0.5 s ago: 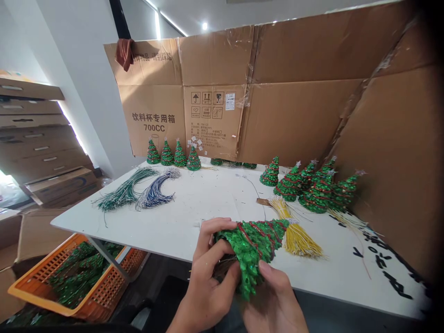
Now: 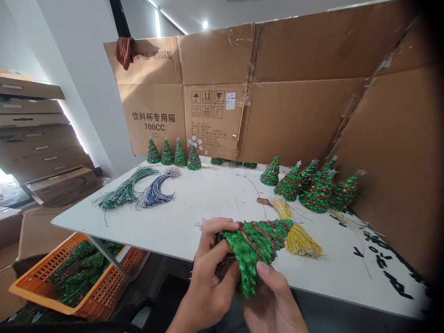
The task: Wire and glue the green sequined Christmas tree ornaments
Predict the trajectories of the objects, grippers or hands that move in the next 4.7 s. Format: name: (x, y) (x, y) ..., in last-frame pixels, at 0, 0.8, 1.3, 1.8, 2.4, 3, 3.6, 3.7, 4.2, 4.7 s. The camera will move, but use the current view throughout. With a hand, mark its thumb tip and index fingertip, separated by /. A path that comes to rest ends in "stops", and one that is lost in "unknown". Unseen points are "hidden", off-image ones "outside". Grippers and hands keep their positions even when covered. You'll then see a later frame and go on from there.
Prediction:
green sequined Christmas tree ornament: (255, 244) (256, 245) (256, 247) (252, 243) (278, 211) (240, 159) (215, 154) (213, 156) (211, 162) (211, 162)
left hand: (234, 256)/(244, 258) (236, 254)/(249, 254) (240, 252)/(240, 257) (235, 247)/(232, 254) (256, 202)/(246, 172) (247, 151)/(239, 147) (217, 142)/(214, 140) (216, 144)/(214, 142) (216, 153)/(213, 150) (217, 157)/(213, 153)
right hand: (261, 251)/(251, 227) (259, 251)/(250, 232) (269, 249)/(256, 230) (261, 246)/(253, 228) (264, 225)/(279, 202) (236, 163)/(247, 150) (249, 182)/(252, 178) (253, 183)/(254, 182) (248, 190)/(248, 188) (252, 189)/(252, 189)

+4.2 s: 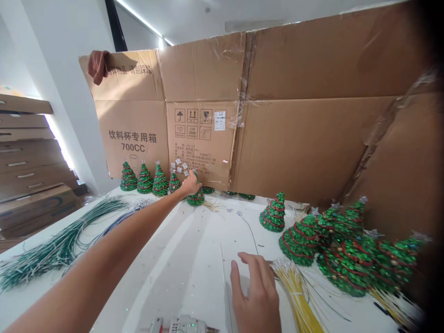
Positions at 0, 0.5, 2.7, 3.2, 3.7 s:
green sequined Christmas tree ornament: (196, 192) (195, 194) (116, 244) stops

